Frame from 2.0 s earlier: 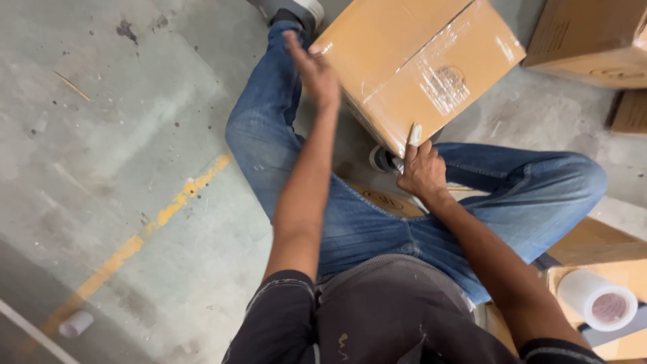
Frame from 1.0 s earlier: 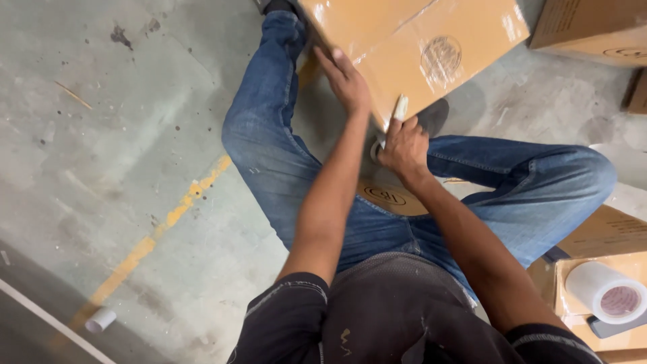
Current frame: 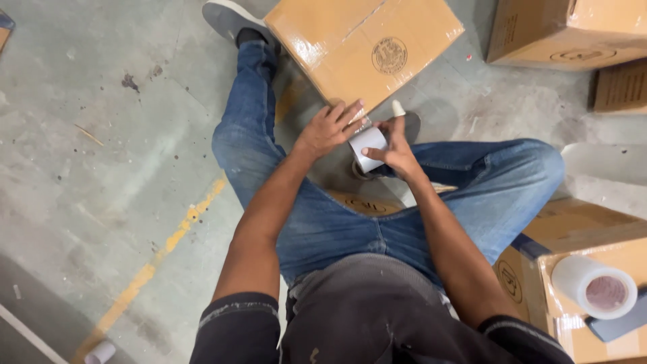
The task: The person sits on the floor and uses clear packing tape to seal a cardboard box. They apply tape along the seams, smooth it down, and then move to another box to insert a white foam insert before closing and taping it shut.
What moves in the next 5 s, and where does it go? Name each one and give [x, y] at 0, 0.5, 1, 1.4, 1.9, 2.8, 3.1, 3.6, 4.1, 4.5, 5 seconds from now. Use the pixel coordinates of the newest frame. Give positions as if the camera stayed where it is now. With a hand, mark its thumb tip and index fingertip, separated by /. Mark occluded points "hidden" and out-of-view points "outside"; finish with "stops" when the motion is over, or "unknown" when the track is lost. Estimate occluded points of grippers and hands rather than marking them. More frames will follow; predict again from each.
taped cardboard box: [364, 49] [360, 57] [364, 52] [357, 49] [336, 33] [313, 72] [314, 76] [310, 56] [310, 56] [310, 56] [308, 75]
thin clear tape roll: [368, 149] [372, 169] [388, 192] [383, 183] [397, 174] [403, 177] [404, 176] [397, 139] [394, 100] [393, 98] [390, 96]
left hand: [346, 128]/[362, 116] [346, 127]/[358, 117] [335, 124]/[338, 118] [306, 104]/[314, 74] [397, 25]/outside [370, 90]/[366, 33] [355, 70]/[359, 18] [392, 115]/[395, 100] [379, 59]/[382, 56] outside [323, 10]/[318, 2]
right hand: [364, 149]/[392, 108] [373, 152]/[375, 148] [382, 167]/[375, 155] [380, 157]/[380, 140] [401, 147]/[402, 132] [413, 150]/[411, 150] [412, 146]/[425, 130] [409, 112]/[432, 84] [381, 127]/[421, 89] [381, 114]/[412, 92] [380, 113]/[409, 89]

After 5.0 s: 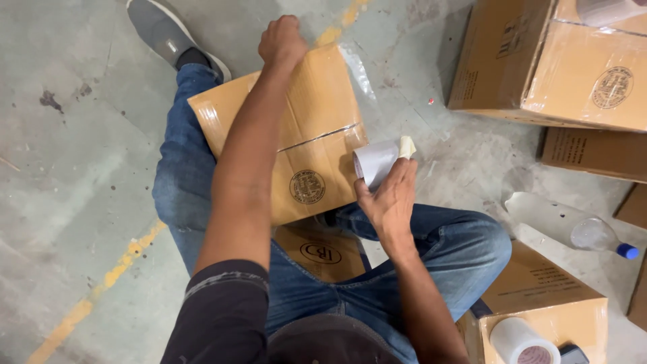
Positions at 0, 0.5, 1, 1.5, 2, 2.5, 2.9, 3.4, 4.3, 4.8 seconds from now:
taped cardboard box: [283, 133] [298, 135] [315, 127] [332, 127] [349, 126] [350, 147] [350, 139] [332, 157] [323, 153] [340, 189]
thin clear tape roll: [376, 163] [379, 160] [388, 200] [384, 195] [375, 190] [374, 194] [375, 186] [379, 200] [385, 241] [382, 235]
left hand: [306, 41]/[300, 30] [355, 44]/[353, 17] [344, 27]/[342, 13] [355, 32]/[353, 26] [389, 123]/[387, 121] [370, 41]/[356, 40] [393, 173]/[391, 164] [380, 181]/[379, 176] [380, 163]/[380, 157] [373, 150]/[386, 146]
right hand: [364, 180]/[397, 159] [365, 179]/[398, 160] [381, 210]/[404, 187] [379, 206]/[390, 177] [378, 194]/[392, 177] [377, 194]/[395, 178] [372, 193]/[393, 176] [373, 209]/[405, 175] [374, 213]/[375, 208] [397, 211]/[398, 190]

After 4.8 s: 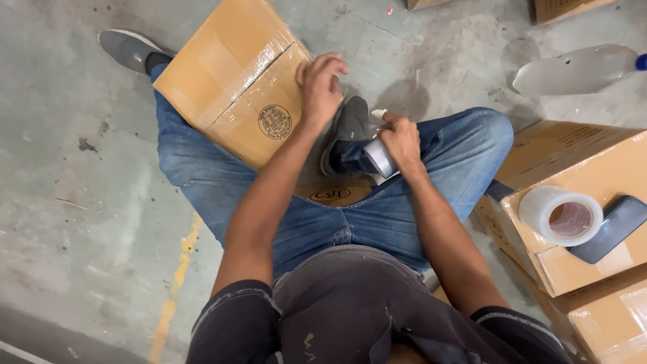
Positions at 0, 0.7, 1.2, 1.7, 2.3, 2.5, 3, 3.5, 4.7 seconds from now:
taped cardboard box: [241, 81] [256, 93] [266, 88] [176, 88] [31, 211] stops
thin clear tape roll: [380, 158] [378, 164] [362, 147] [389, 140] [350, 148] [332, 170] [329, 212] [313, 268] [315, 225]
left hand: [337, 81]/[345, 71] [336, 104]/[334, 100] [329, 103]/[329, 108] [218, 79]/[212, 71] [107, 204]/[92, 185] [244, 181]/[239, 171] [318, 207]/[304, 214] [339, 246]/[336, 228] [358, 188]/[357, 171]
right hand: [384, 130]/[379, 110] [382, 136]/[384, 127] [363, 120]/[363, 110] [393, 120]/[392, 120] [349, 125]/[352, 107] [335, 148]/[337, 119] [325, 202]/[325, 164] [302, 262]/[281, 246] [465, 216]/[498, 185]

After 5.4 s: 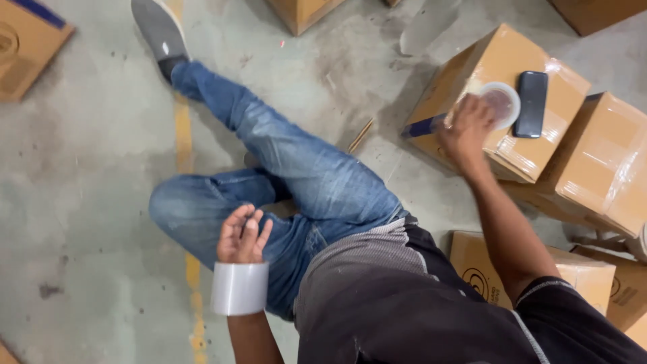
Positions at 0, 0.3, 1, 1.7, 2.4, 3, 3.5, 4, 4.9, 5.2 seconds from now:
thin clear tape roll: [240, 288] [229, 271] [198, 238] [111, 162] outside outside outside outside outside outside
thick clear tape roll: [492, 106] [469, 94] [202, 132] [136, 121] outside outside outside hidden hidden hidden
taped cardboard box: outside outside outside outside outside outside outside outside [8, 36] outside
left hand: [253, 222]/[248, 208] [231, 210]/[221, 199] [195, 181]/[173, 161] [90, 110]/[99, 116] outside outside outside outside outside outside
right hand: [439, 126]/[465, 99] [455, 110]/[475, 82] [154, 171]/[142, 115] [73, 114]/[63, 75] outside outside outside unknown

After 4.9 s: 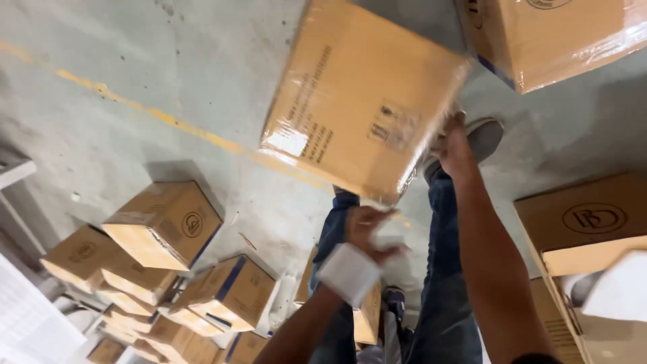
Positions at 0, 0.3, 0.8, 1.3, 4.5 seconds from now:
thin clear tape roll: [349, 273] [305, 233] [349, 319] [306, 262] hidden
taped cardboard box: [364, 101] [375, 136] [416, 186] [414, 200] hidden
left hand: [396, 244]/[383, 209] [342, 184]/[298, 161] [393, 305]/[376, 257] [349, 244]/[329, 209] outside
right hand: [448, 116]/[450, 112] [461, 180]/[450, 175] [475, 237]/[457, 224] [449, 210]/[433, 204] outside

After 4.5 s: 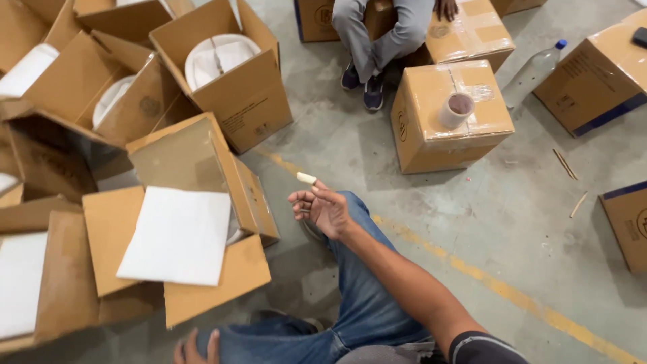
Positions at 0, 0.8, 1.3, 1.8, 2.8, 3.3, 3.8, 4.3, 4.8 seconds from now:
thin clear tape roll: hidden hidden outside [322, 362] [293, 338] [264, 334] [237, 332] [241, 293] [250, 291]
open cardboard box: [192, 217] [192, 217] [192, 217] [203, 210] [221, 247] [226, 262] stops
white foam sheet: [177, 236] [177, 236] [177, 236] [177, 236] [177, 236] [192, 264] [157, 268] [196, 239] [196, 245]
corrugated cardboard sheet: [182, 162] [182, 162] [182, 162] [182, 162] [182, 162] [182, 162] [221, 215] [247, 250] [247, 256]
left hand: [217, 327]/[194, 322] [231, 324]/[209, 321] [239, 326]/[215, 330] [283, 263]/[252, 274] [281, 287]/[278, 293] [255, 299]/[219, 288] [215, 282]/[216, 278] [227, 263]/[203, 272] [234, 262]/[209, 276]
right hand: [316, 187]/[300, 176] [305, 185]/[299, 172] [276, 209]/[281, 183] [252, 201]/[263, 178] [276, 210]/[285, 199] [264, 243]/[259, 218] [224, 232]/[224, 200] [245, 213]/[244, 194] [240, 224]/[242, 202]

